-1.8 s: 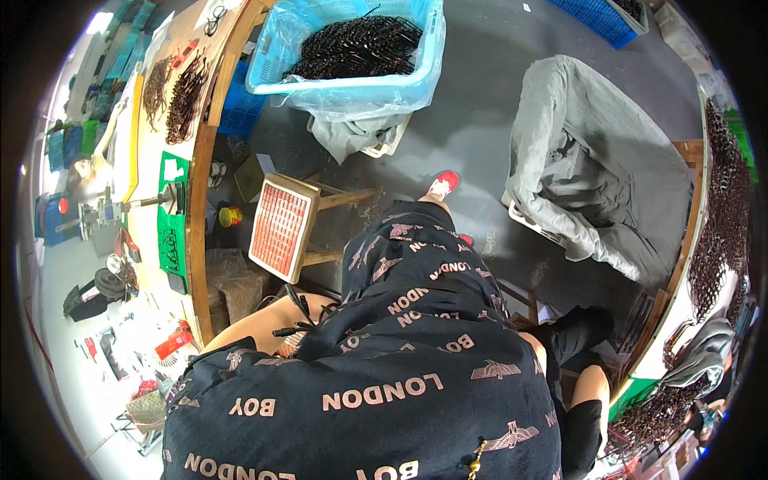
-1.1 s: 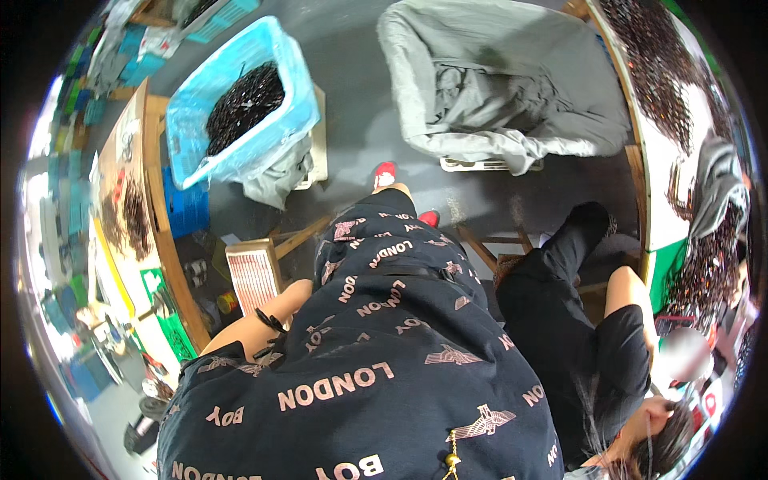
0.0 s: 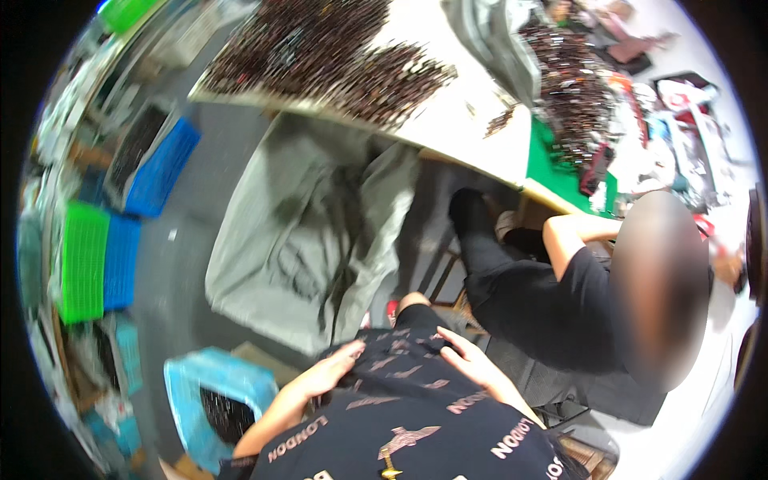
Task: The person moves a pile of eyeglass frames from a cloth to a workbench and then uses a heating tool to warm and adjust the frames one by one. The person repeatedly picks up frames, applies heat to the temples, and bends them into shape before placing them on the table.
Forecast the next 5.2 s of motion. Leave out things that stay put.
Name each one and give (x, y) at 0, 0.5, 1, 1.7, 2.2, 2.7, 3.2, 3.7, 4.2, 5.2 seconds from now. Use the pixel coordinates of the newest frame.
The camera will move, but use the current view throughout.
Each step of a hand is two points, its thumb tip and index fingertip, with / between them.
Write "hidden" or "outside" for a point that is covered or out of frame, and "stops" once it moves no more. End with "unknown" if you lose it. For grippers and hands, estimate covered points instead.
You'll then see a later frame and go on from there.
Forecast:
bunch of tortoiseshell eyeglass frames: (578, 118) (578, 118) (578, 118) (574, 118) (575, 118) (595, 90) (616, 77) (650, 64) (631, 15) hidden
left hand: (352, 364)/(363, 348) (374, 287)/(377, 278) (537, 99)/(535, 88) (576, 104)/(563, 84) (565, 97)/(562, 89) (587, 70)/(584, 73) (601, 56)/(604, 63) (635, 33)/(644, 34) outside unknown
right hand: (442, 352)/(440, 331) (530, 179)/(522, 182) (581, 187)/(566, 180) (574, 173)/(561, 164) (559, 145)/(565, 149) (576, 113)/(592, 122) (600, 99)/(629, 97) (621, 86)/(659, 82) (611, 70)/(660, 80) unknown

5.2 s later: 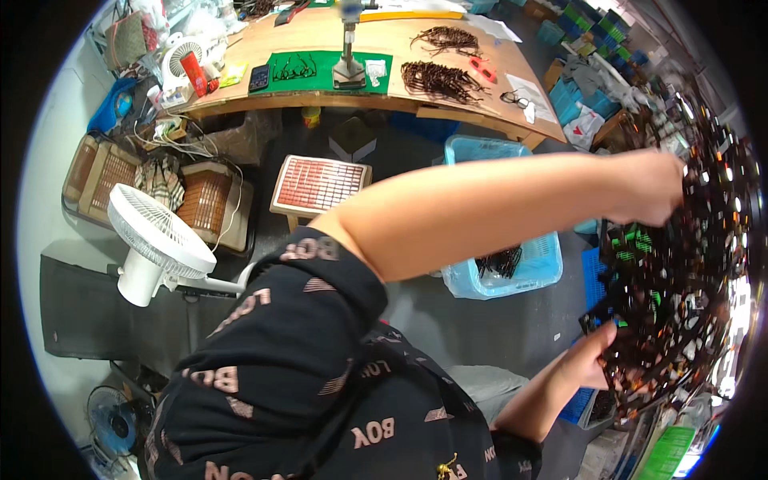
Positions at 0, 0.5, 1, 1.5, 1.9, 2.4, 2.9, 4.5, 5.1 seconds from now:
bunch of tortoiseshell eyeglass frames: (672, 258) (539, 61) (475, 31) (371, 31) (339, 34) stops
wooden stool with red tiled seat: (319, 187) (319, 187) (319, 187) (319, 187) (319, 187) (319, 187) (319, 187) (330, 176) (321, 164)
left hand: (660, 206)/(668, 208) (525, 61)/(536, 58) (459, 18)/(459, 25) (391, 17)/(380, 15) (375, 120)/(373, 117) (406, 292)/(413, 307) (389, 348)/(393, 369) (366, 181)/(360, 179) (367, 170)/(364, 180)
right hand: (616, 318)/(660, 342) (517, 131)/(577, 127) (473, 62)/(499, 54) (400, 42)/(401, 42) (387, 51)/(390, 54) (428, 160)/(421, 161) (449, 209)/(449, 209) (469, 173)/(465, 179) (476, 171)/(472, 176)

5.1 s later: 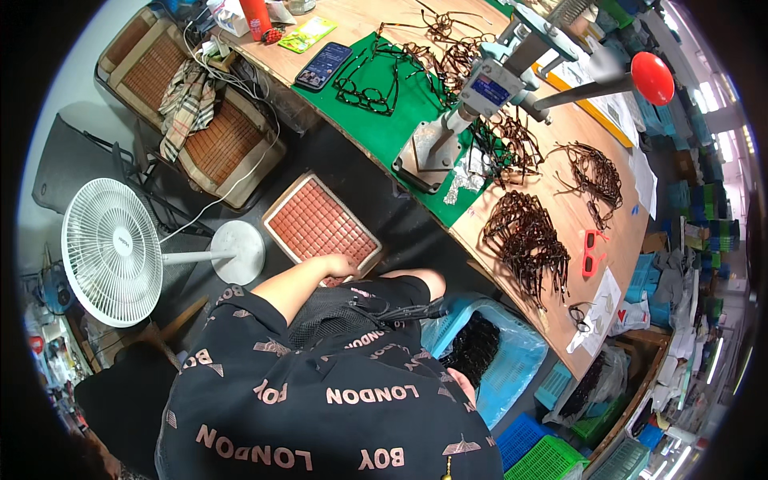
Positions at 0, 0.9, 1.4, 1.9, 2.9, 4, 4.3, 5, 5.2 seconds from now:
round tortoiseshell eyeglass frame: hidden hidden (397, 52) (397, 52) (397, 52) (400, 56) (440, 1) (427, 42) (415, 42)
wooden stool with red tiled seat: (320, 228) (293, 213) hidden hidden hidden hidden hidden hidden hidden
left hand: (360, 275)/(354, 275) (387, 257)/(398, 237) (359, 160)/(366, 149) (307, 141)/(332, 122) (280, 165)/(274, 176) (395, 44)/(399, 41) (440, 5)/(441, 0) (401, 54)/(422, 25) (396, 68)/(402, 32)
right hand: (453, 375)/(448, 370) (461, 309)/(459, 300) (423, 213)/(424, 208) (463, 204)/(465, 201) (459, 212)/(461, 208) (417, 198)/(418, 191) (423, 210)/(424, 202) (398, 184)/(450, 154) (394, 178)/(446, 150)

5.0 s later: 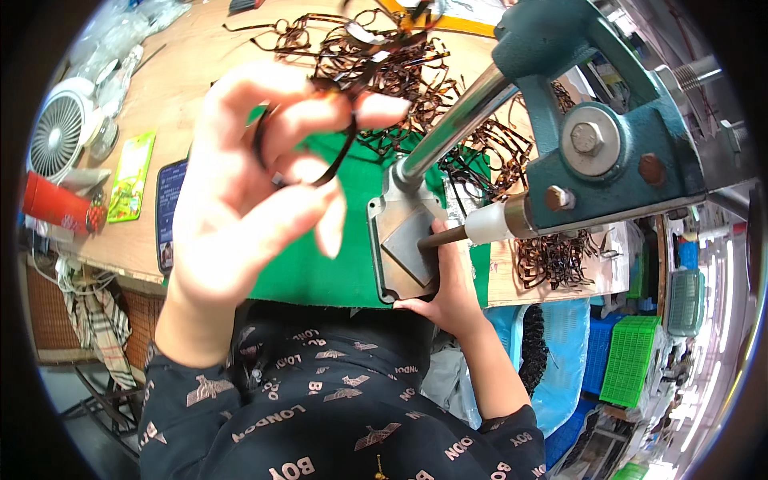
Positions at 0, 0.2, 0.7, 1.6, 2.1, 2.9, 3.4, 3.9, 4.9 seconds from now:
round tortoiseshell eyeglass frame: (348, 90) (307, 106) (362, 209) (411, 240) (411, 232) (425, 217) (424, 213) (430, 222) (408, 220)
left hand: (318, 194)/(302, 46) (318, 223)/(255, 102) (368, 272)/(358, 217) (387, 322)/(388, 244) (386, 321)/(388, 236) (400, 318)/(411, 233) (393, 312)/(416, 229) (407, 326)/(422, 239) (396, 322)/(402, 232)
right hand: (399, 308)/(438, 227) (386, 304)/(430, 226) (468, 293)/(472, 289) (468, 294)/(472, 291) (469, 295)/(472, 293) (418, 311)/(425, 309) (407, 306)/(411, 299) (415, 317)/(423, 304) (469, 288)/(472, 287)

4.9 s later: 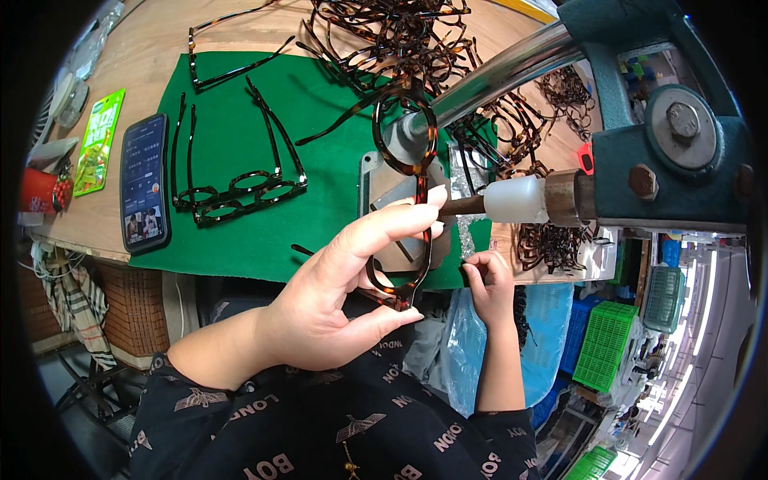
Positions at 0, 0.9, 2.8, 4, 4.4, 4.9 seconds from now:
round tortoiseshell eyeglass frame: (421, 190) (437, 193) (495, 129) (361, 360) (372, 360) (379, 359)
left hand: (404, 313)/(426, 209) (419, 309)/(454, 221) (514, 261)/(516, 135) (414, 380)/(432, 366) (412, 371)/(433, 351) (416, 367)/(429, 351)
right hand: (468, 265)/(472, 264) (422, 296)/(433, 291) unknown

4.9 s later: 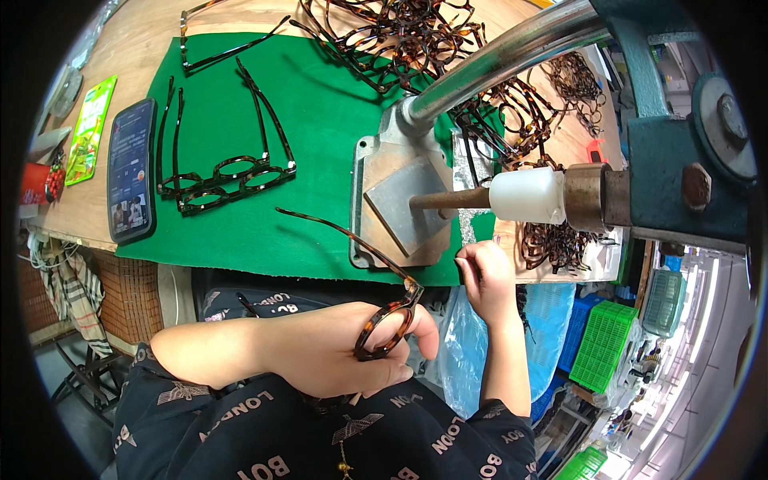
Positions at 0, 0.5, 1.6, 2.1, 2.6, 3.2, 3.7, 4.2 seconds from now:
round tortoiseshell eyeglass frame: (366, 364) (376, 364) (376, 363) (375, 366) (378, 369) stops
left hand: (407, 375)/(421, 357) (409, 383)/(424, 370) (414, 385)/(427, 373) (414, 388)/(429, 377) (426, 396)/(439, 381) (427, 397)/(442, 380) (432, 393)/(444, 378) (434, 393)/(448, 379)
right hand: (462, 260)/(466, 256) (428, 305)/(440, 301) (422, 294)/(429, 292) (424, 296)/(430, 289) (433, 299)/(440, 289) (434, 295)/(444, 280) (431, 286)/(434, 272) (446, 285)/(440, 269)

